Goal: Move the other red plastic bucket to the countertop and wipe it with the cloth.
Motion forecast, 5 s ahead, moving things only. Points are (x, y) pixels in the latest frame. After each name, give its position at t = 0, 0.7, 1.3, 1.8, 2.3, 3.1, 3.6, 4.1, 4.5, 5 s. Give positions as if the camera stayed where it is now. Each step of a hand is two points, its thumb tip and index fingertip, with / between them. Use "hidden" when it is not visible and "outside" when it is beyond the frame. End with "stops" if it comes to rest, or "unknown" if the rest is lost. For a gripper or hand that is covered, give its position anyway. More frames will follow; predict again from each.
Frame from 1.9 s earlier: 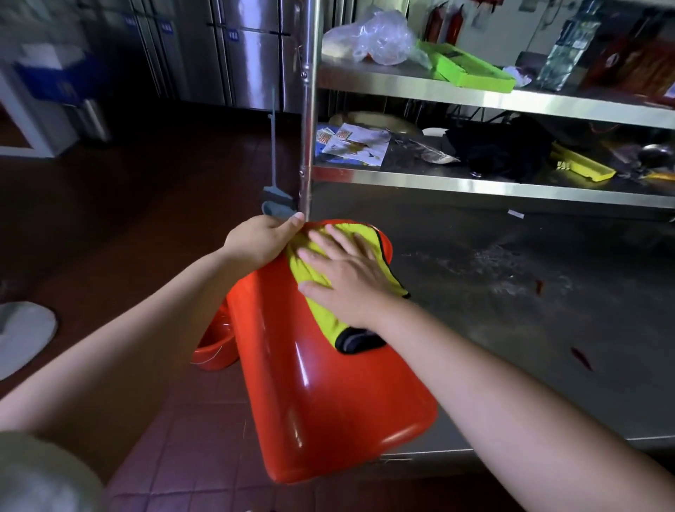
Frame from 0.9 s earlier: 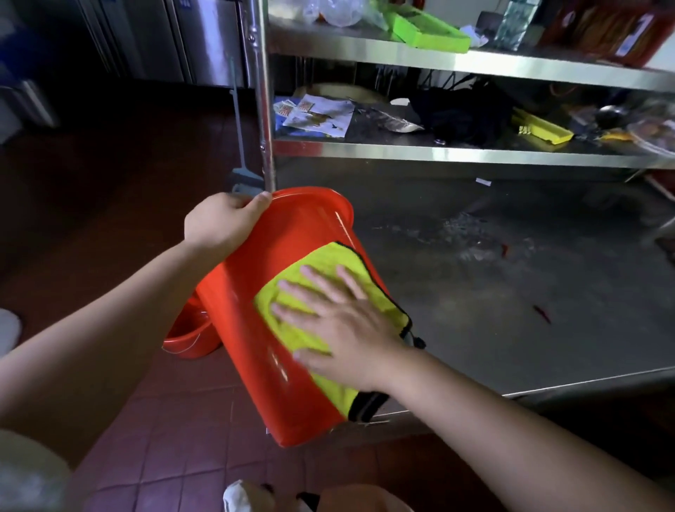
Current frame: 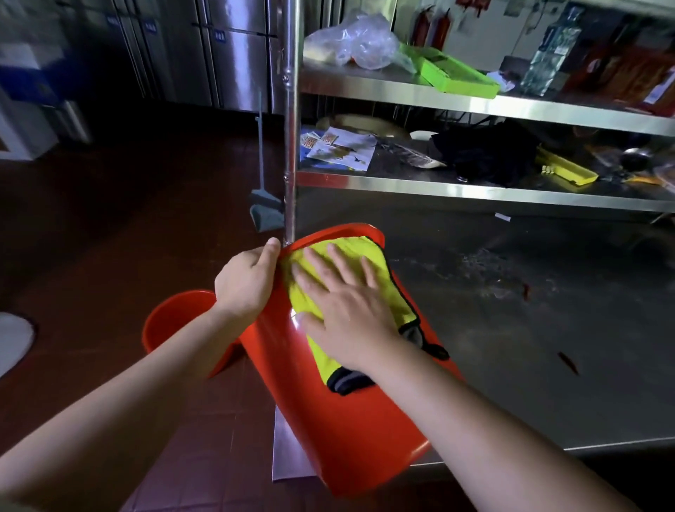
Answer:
red plastic bucket: (343, 359) (343, 350) (339, 354) (331, 367) (339, 360) (315, 357) (317, 365) (328, 343) (333, 340) (333, 364)
yellow cloth with black trim: (353, 311) (373, 289) (360, 300) (358, 296) (364, 332) (367, 345) (394, 354) (399, 361) (409, 372) (396, 327)
left hand: (271, 235)/(277, 268) (252, 288)/(265, 312) (265, 246)/(281, 275) (244, 276)/(250, 300) (260, 265)/(265, 290) (305, 229)/(285, 249) (283, 257)/(248, 277) (298, 234)/(272, 259) (291, 241)/(265, 266) (274, 261)/(261, 279)
right hand: (298, 310)/(294, 265) (322, 273)/(337, 225) (320, 293)/(321, 243) (328, 280)/(332, 234) (327, 340)/(312, 286) (318, 364)/(309, 303) (371, 339)/(374, 289) (347, 384)/(342, 316) (369, 384)/(362, 322) (354, 313)/(364, 261)

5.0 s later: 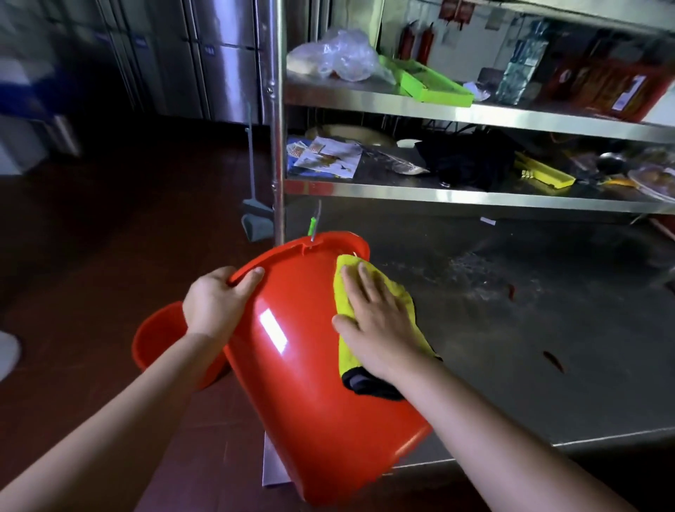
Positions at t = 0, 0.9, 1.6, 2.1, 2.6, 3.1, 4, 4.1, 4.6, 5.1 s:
red plastic bucket: (319, 364) (329, 359) (301, 365) (301, 367) (305, 371) (297, 373) (328, 338) (316, 346) (317, 350) (320, 352)
yellow cloth with black trim: (378, 325) (367, 306) (335, 304) (346, 308) (369, 342) (349, 352) (412, 345) (402, 357) (376, 323) (322, 311)
left hand: (259, 265)/(246, 283) (248, 285)/(239, 274) (283, 234)/(270, 243) (271, 238)/(256, 249) (279, 239)/(263, 251) (271, 244)/(248, 263) (298, 235)/(288, 245) (300, 221)/(296, 235) (259, 236)/(259, 266) (256, 240)/(269, 260)
right hand: (337, 313)/(346, 263) (345, 284)/(349, 241) (305, 301)/(299, 250) (317, 298)/(324, 250) (343, 336)/(346, 283) (307, 363)/(297, 299) (391, 339)/(393, 287) (372, 356)/(372, 299) (351, 309)/(354, 262) (265, 339)/(257, 280)

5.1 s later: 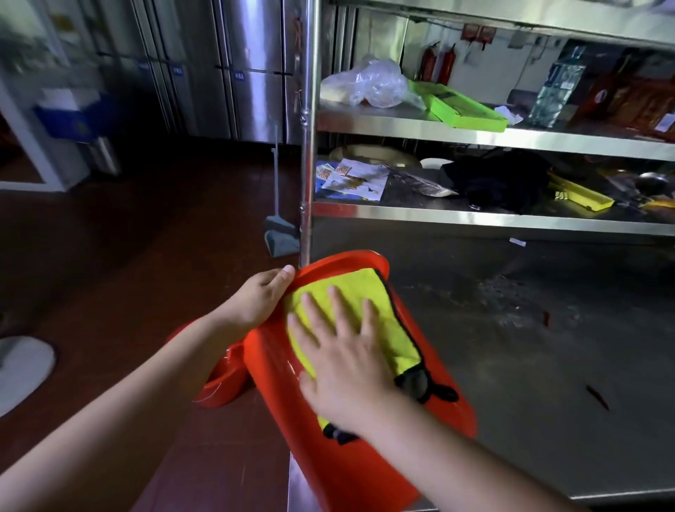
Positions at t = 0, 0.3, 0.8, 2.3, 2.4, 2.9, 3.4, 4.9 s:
red plastic bucket: (353, 385) (351, 377) (343, 368) (344, 373) (347, 370) (327, 386) (342, 398) (335, 379)
yellow cloth with black trim: (356, 343) (360, 322) (388, 311) (401, 402) (396, 406) (419, 407) (369, 355) (368, 336)
left hand: (290, 267)/(303, 288) (290, 263)/(299, 288) (259, 286)/(261, 314) (292, 287)/(280, 300) (307, 281)/(292, 288) (312, 257)/(287, 286) (291, 270)/(283, 295) (266, 281)/(269, 290)
right hand: (299, 370)/(292, 309) (312, 321)/(305, 274) (362, 284)/(362, 261) (367, 444)/(348, 376) (365, 456)/(342, 390) (407, 401)/(401, 343) (320, 365)/(321, 301) (351, 343)/(331, 294)

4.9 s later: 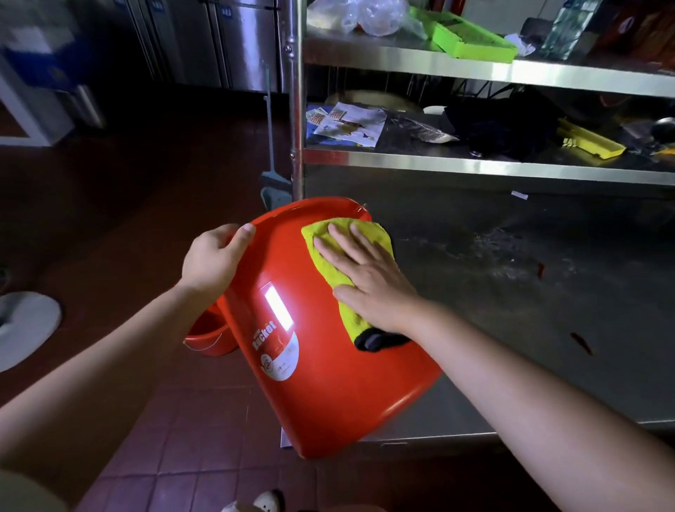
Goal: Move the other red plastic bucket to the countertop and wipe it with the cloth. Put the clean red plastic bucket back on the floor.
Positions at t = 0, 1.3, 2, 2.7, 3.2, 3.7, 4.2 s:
red plastic bucket: (322, 322) (263, 341) (285, 340) (176, 376) outside (108, 423) (158, 425)
yellow cloth with black trim: (355, 282) (334, 328) (332, 279) (379, 384) (384, 379) (384, 379) hidden
left hand: (248, 223)/(254, 235) (219, 239)/(204, 255) (219, 232)/(202, 248) (138, 292)/(94, 318) (79, 467)/(74, 442) (38, 457)/(46, 459) (118, 441)/(105, 426)
right hand: (336, 286)/(314, 236) (317, 339)/(287, 287) (312, 268)/(311, 224) (352, 384)/(358, 348) (288, 402)/(282, 362) (103, 455)/(109, 440) (142, 465)/(144, 443)

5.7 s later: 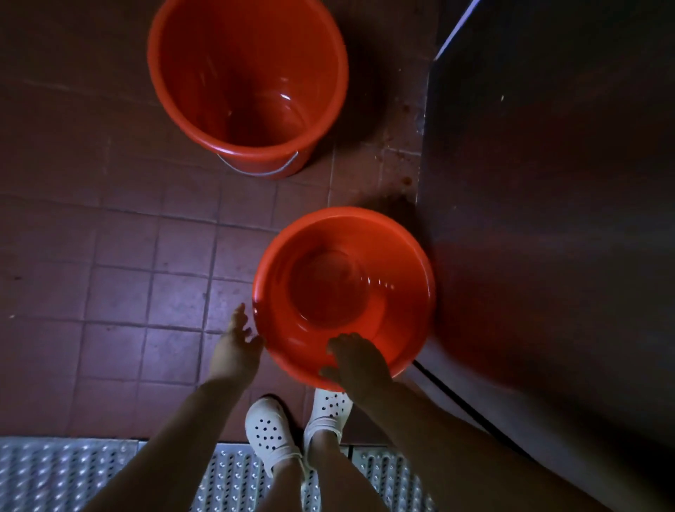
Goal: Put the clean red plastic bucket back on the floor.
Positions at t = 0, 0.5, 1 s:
red plastic bucket: (344, 298) (338, 311) (338, 311)
left hand: (261, 335)/(242, 301) (222, 187)/(212, 158) (229, 147)/(208, 111)
right hand: (319, 366)/(328, 348) (275, 182)/(284, 177) (271, 158)/(280, 157)

